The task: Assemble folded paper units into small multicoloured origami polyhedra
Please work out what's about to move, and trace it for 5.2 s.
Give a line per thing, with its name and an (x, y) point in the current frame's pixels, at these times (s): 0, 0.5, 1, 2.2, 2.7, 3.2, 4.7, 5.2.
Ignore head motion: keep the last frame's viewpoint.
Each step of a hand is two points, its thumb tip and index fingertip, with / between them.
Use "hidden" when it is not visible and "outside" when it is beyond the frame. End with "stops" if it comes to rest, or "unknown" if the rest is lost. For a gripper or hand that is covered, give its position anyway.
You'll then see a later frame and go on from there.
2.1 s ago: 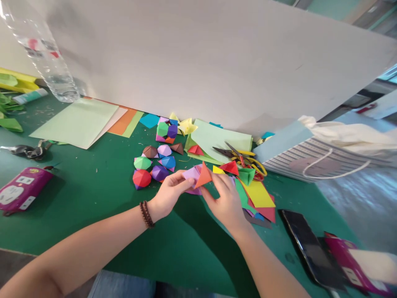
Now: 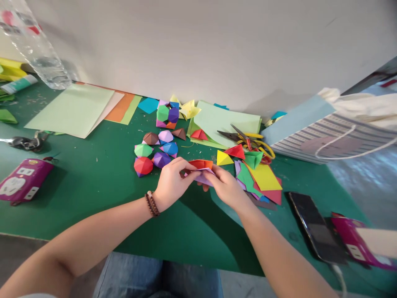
orange folded paper unit: (201, 166) (195, 169) (196, 176) (198, 177) (199, 176) stops
left hand: (200, 172)/(196, 173) (193, 174)/(201, 165) (196, 175)/(200, 169) (199, 164)/(203, 166) (194, 174)/(198, 168) (194, 174)/(197, 171) (201, 177)/(200, 176) (193, 176)/(195, 177)
right hand: (202, 170)/(197, 172) (204, 172)/(203, 172) (215, 168)/(212, 166) (204, 172)/(201, 162) (202, 172)/(200, 165) (201, 175)/(197, 167) (201, 174)/(201, 169) (198, 178)/(198, 173)

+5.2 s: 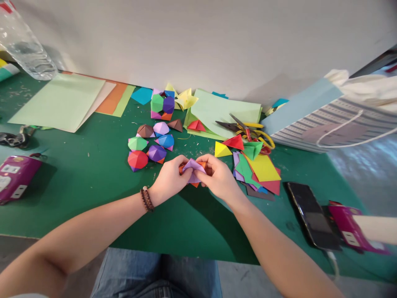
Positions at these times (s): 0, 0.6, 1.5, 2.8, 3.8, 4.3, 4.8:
lilac folded paper unit: (194, 170) (193, 170) (196, 168) (193, 168) (229, 132) (232, 141) (237, 148)
orange folded paper unit: (197, 171) (198, 167) (200, 173) (197, 175) (220, 110) (222, 111) (242, 113)
left hand: (189, 169)/(191, 170) (184, 170)/(188, 171) (189, 170)/(199, 170) (185, 159)/(185, 164) (223, 115)/(221, 122) (222, 115)/(223, 124) (225, 119)/(229, 128)
right hand: (194, 172)/(194, 166) (196, 168)/(193, 165) (200, 172)/(198, 173) (196, 165)/(191, 158) (236, 116)/(231, 110) (241, 114)/(237, 116) (260, 116)/(238, 121)

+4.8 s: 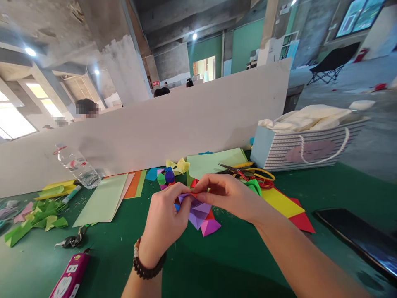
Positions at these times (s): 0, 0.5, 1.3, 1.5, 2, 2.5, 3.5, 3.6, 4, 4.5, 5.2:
lilac folded paper unit: (198, 211) (202, 213) (204, 212) hidden hidden hidden hidden hidden hidden (201, 196) (212, 203)
orange folded paper unit: (193, 193) (197, 198) (200, 189) (200, 189) hidden hidden (199, 180) (198, 182) (197, 186) (194, 193) (206, 204)
left hand: (188, 197)/(193, 200) (193, 199)/(197, 203) (195, 190)/(199, 194) (194, 192)/(200, 191) (194, 193)/(200, 193) (193, 195)/(199, 185) (194, 191)/(200, 181) (194, 193)/(200, 182) (196, 196)/(202, 183) (194, 188)/(197, 181) (204, 187)/(200, 189)
right hand: (195, 196)/(194, 197) (203, 196)/(205, 201) (207, 186)/(207, 199) (208, 185)/(206, 198) (205, 189)/(203, 199) (205, 187)/(201, 195) (205, 182)/(200, 188) (204, 184)/(201, 191) (204, 185)/(201, 192) (206, 183)/(199, 184) (207, 185)/(205, 189)

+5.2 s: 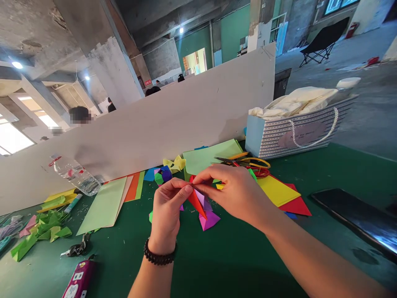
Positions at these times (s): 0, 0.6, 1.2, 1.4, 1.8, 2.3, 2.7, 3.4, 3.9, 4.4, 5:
lilac folded paper unit: (201, 199) (198, 191) (198, 196) (195, 204) (194, 197) (193, 194) (193, 190) (198, 186) (191, 196) (194, 199) (201, 205)
orange folded paper unit: (195, 201) (192, 198) (203, 205) (203, 212) (205, 199) (192, 181) (195, 176) (201, 174) (191, 184) (188, 184) (190, 190)
left hand: (192, 185)/(190, 187) (184, 179)/(186, 181) (194, 194)/(190, 180) (192, 192)/(192, 193) (188, 188)/(188, 181) (187, 187)/(189, 184) (186, 183)/(188, 182) (195, 194)/(192, 200) (186, 193)/(194, 195) (192, 193)/(194, 199) (190, 192)/(190, 207)
right hand: (196, 182)/(195, 187) (199, 184)/(192, 182) (202, 185)/(200, 189) (201, 190)/(196, 192) (199, 181)/(195, 186) (197, 182)/(193, 184) (200, 179)/(200, 184) (205, 176)/(205, 182) (197, 185)/(197, 191) (193, 182)/(194, 188) (198, 187)/(191, 190)

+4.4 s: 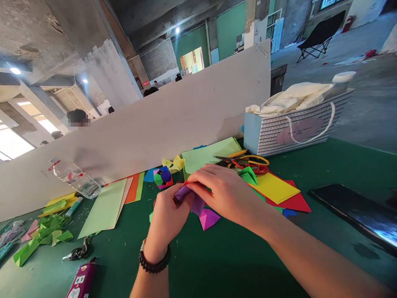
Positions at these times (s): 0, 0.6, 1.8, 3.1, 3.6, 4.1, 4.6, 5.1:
lilac folded paper unit: (192, 199) (199, 205) (204, 207) (195, 203) (198, 207) (191, 199) (201, 211) (194, 213)
orange folded paper unit: (185, 185) (187, 191) (205, 212) (193, 193) (191, 186) (190, 186) (196, 202) (204, 223)
left hand: (190, 193)/(192, 200) (188, 193)/(188, 208) (198, 204)/(202, 211) (190, 199)/(197, 203) (187, 192)/(196, 197) (184, 191)/(190, 190) (190, 196)/(196, 200) (188, 198)/(195, 199)
right hand: (190, 183)/(191, 188) (195, 187)/(188, 191) (202, 197)/(202, 199) (196, 191)/(199, 196) (195, 190)/(197, 195) (193, 190)/(196, 196) (200, 192)/(206, 203) (196, 196)/(200, 205)

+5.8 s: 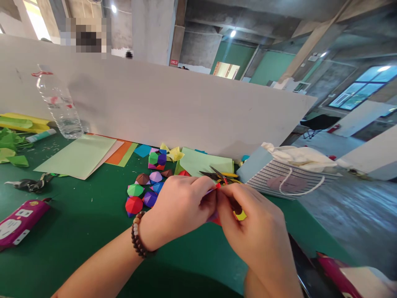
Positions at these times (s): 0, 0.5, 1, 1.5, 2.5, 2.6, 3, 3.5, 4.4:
lilac folded paper unit: (213, 214) (212, 214) (214, 211) (203, 212) (190, 214) (193, 215) (189, 221) (190, 214) (195, 222)
orange folded paper unit: (218, 188) (218, 218) (217, 216) (203, 218) (184, 221) (190, 224) (191, 230) (197, 214) (200, 221)
left hand: (210, 191)/(213, 196) (209, 191)/(211, 194) (208, 189)/(209, 195) (205, 195)/(206, 196) (186, 207)/(186, 208) (188, 211)/(188, 211) (187, 217)/(185, 219) (187, 210)/(182, 217) (190, 213)/(181, 219)
right hand: (221, 195)/(219, 205) (222, 194)/(220, 203) (223, 193)/(222, 203) (218, 191)/(217, 200) (194, 210)/(192, 211) (196, 210)/(194, 214) (194, 213)/(194, 221) (194, 212)/(193, 209) (197, 214)/(196, 214)

